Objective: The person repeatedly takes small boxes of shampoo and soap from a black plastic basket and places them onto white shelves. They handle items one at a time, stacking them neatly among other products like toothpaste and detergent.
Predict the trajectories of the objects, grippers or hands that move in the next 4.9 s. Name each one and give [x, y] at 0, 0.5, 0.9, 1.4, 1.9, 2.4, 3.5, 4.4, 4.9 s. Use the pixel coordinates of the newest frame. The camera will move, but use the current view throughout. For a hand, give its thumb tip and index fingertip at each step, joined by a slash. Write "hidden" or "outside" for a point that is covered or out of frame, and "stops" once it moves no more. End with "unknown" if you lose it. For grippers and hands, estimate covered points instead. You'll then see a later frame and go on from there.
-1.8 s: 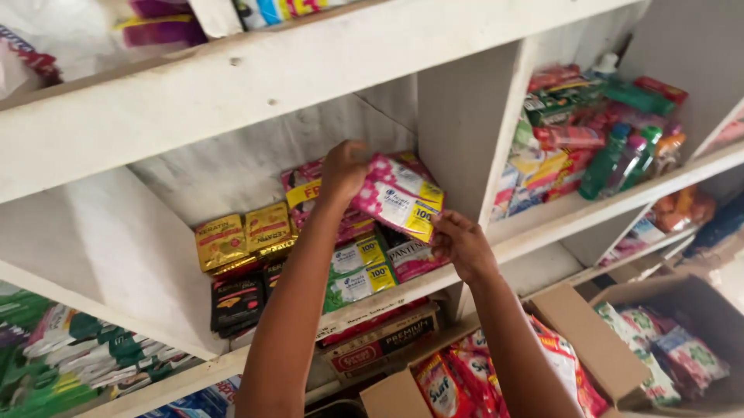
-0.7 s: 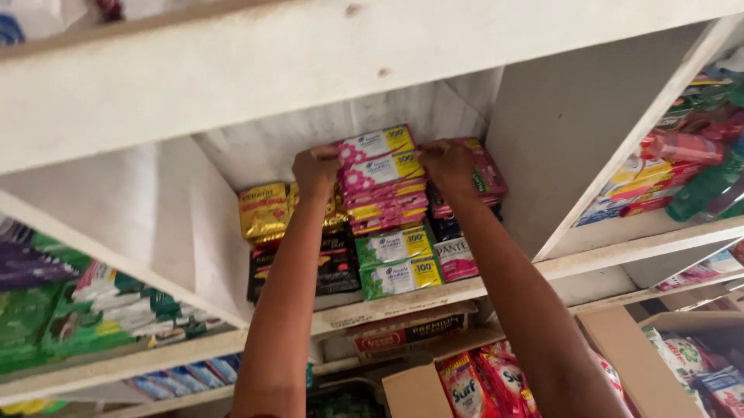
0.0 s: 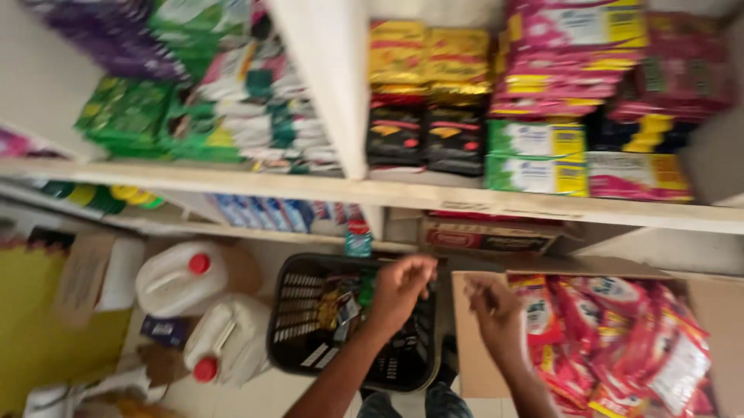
green Head & Shoulders sachet bunch: hidden hidden hidden hidden hidden hidden hidden [377, 319] [368, 344]
left hand: [428, 269]/[433, 265] [354, 333]/[356, 330] [379, 316]/[377, 315] [387, 308]/[381, 311] [377, 276]/[368, 276] [375, 274]/[371, 278] [388, 277]/[389, 264] [356, 335]/[362, 329] [321, 334]/[329, 317]
right hand: [471, 291]/[472, 281] [408, 372]/[407, 364] [419, 374]/[417, 368] [421, 363]/[420, 358] [421, 370]/[420, 364] [424, 364]/[423, 358] [421, 359]/[421, 354] [408, 318]/[399, 320] [397, 346]/[396, 341]

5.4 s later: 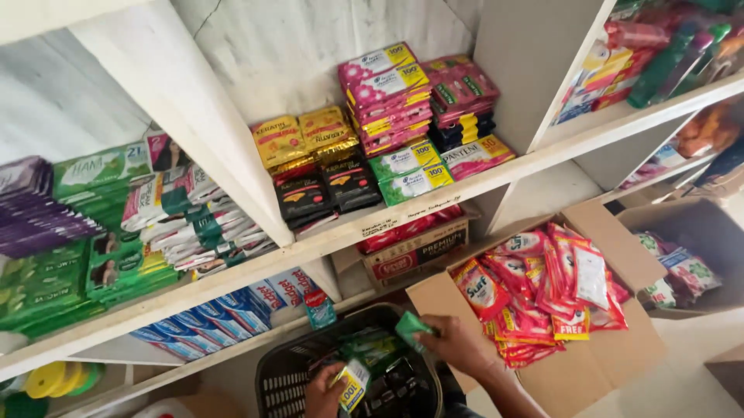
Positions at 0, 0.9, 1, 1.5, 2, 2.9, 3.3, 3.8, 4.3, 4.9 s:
green Head & Shoulders sachet bunch: [352, 382] [373, 343] [372, 347] [400, 245] [399, 161] [411, 162] stops
left hand: [346, 371]/[348, 362] [366, 348]/[358, 340] [369, 350]/[356, 345] [397, 270]/[393, 253] [376, 168]/[372, 166] [382, 184]/[371, 187] [369, 339]/[366, 341] [376, 369]/[370, 377] [398, 346]/[392, 348] [360, 346]/[362, 344]
right hand: [417, 335]/[417, 331] [390, 322]/[381, 291] [382, 348]/[362, 317] [426, 233]/[422, 215] [434, 149]/[437, 145] [458, 166]/[463, 157] [428, 332]/[428, 327] [415, 413]/[412, 411] outside [420, 399]/[418, 392]

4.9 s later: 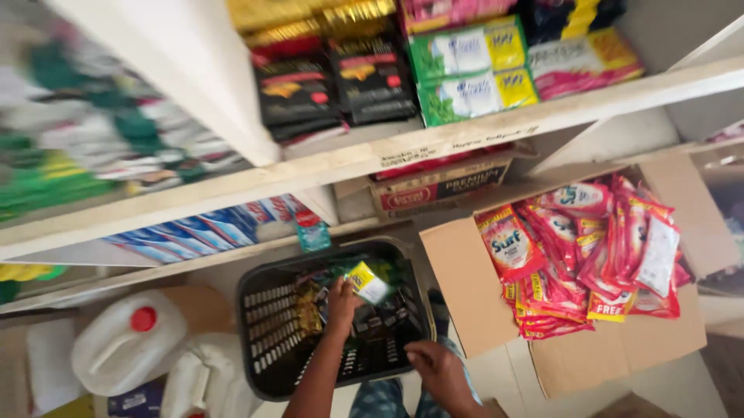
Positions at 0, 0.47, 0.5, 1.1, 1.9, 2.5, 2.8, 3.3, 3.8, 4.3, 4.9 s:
green Head & Shoulders sachet: [367, 282] [380, 327] [381, 323] [443, 229] [477, 61] [489, 61] stops
left hand: [351, 277]/[354, 274] [366, 295]/[369, 293] [370, 296]/[371, 294] [406, 244]/[399, 229] [429, 74]/[418, 72] [420, 116]/[408, 107] [359, 241]/[353, 239] [356, 309]/[353, 310] [357, 291]/[351, 295] [343, 266]/[347, 275] [351, 300]/[345, 308]
right hand: [410, 356]/[409, 346] [392, 328]/[396, 296] [391, 328]/[391, 299] [498, 217]/[498, 210] [527, 55]/[542, 50] [570, 149]/[576, 142] [475, 294]/[475, 286] [410, 373]/[409, 370] [422, 347]/[420, 346] [424, 339]/[425, 336] [416, 330]/[412, 328]

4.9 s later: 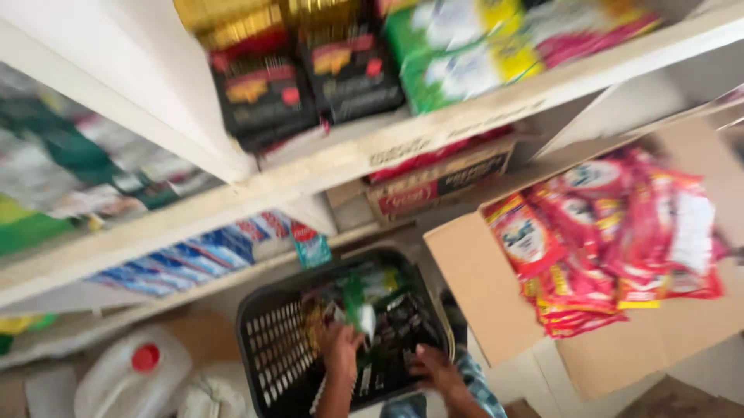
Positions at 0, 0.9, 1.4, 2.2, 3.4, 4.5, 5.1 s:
green Head & Shoulders sachet: [360, 308] [447, 146] [444, 96] [457, 121] stops
green Head & Shoulders sachet: hidden hidden hidden hidden hidden [358, 335] [410, 280]
left hand: [347, 323]/[341, 332] [394, 171]/[389, 158] [392, 114]/[389, 125] [370, 187]/[357, 189] [367, 307]/[364, 313] [329, 360]/[325, 355] [369, 314]/[373, 313]
right hand: [421, 350]/[417, 347] [504, 140]/[487, 149] [502, 73]/[512, 75] [550, 161]/[555, 145] [424, 374]/[422, 363] [410, 344]/[402, 336] [464, 289]/[462, 293]

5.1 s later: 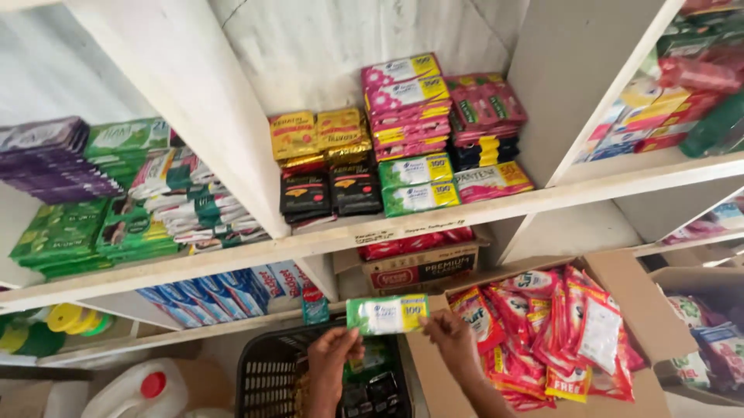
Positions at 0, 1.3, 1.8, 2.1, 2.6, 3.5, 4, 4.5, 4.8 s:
green Head & Shoulders sachet: [387, 315] [416, 177] stops
green Head & Shoulders sachet: hidden hidden hidden hidden hidden [339, 368] [364, 417] [412, 269] [425, 211]
left hand: [351, 333]/[355, 336] [389, 188]/[379, 191] [322, 283]/[317, 279] [306, 364]/[302, 367] [350, 382]/[348, 396] [335, 370]/[332, 369] [368, 404]/[367, 401] [386, 287]/[385, 281] [393, 219]/[387, 215]
right hand: [424, 320]/[424, 326] [461, 177]/[467, 169] [413, 352]/[405, 342] outside outside outside [376, 398]/[377, 389] [456, 264]/[457, 256] [464, 208]/[470, 204]

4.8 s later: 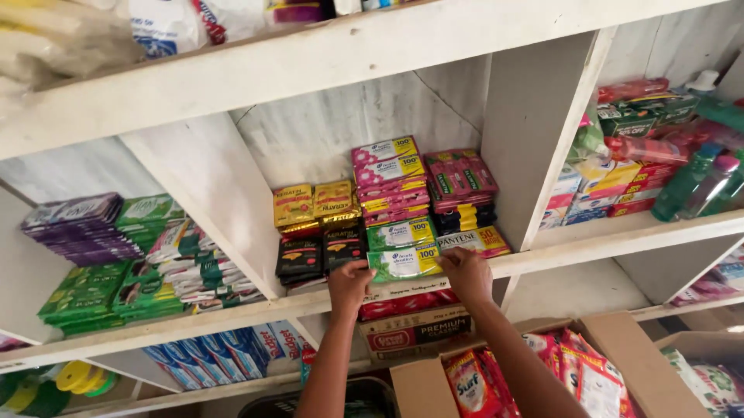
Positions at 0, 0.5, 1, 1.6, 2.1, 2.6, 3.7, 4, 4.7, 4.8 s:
green Head & Shoulders sachet: hidden hidden hidden hidden hidden hidden outside outside [389, 335] [394, 305]
left hand: [375, 270]/[371, 266] [374, 269]/[367, 268] [374, 269]/[370, 269] [310, 348]/[310, 343] outside outside outside outside [355, 355]/[359, 363] [360, 325]/[362, 322]
right hand: [437, 258]/[444, 255] [433, 256]/[442, 251] [432, 253]/[439, 250] [412, 379]/[411, 368] outside outside outside outside [429, 333]/[431, 328] [432, 306]/[437, 302]

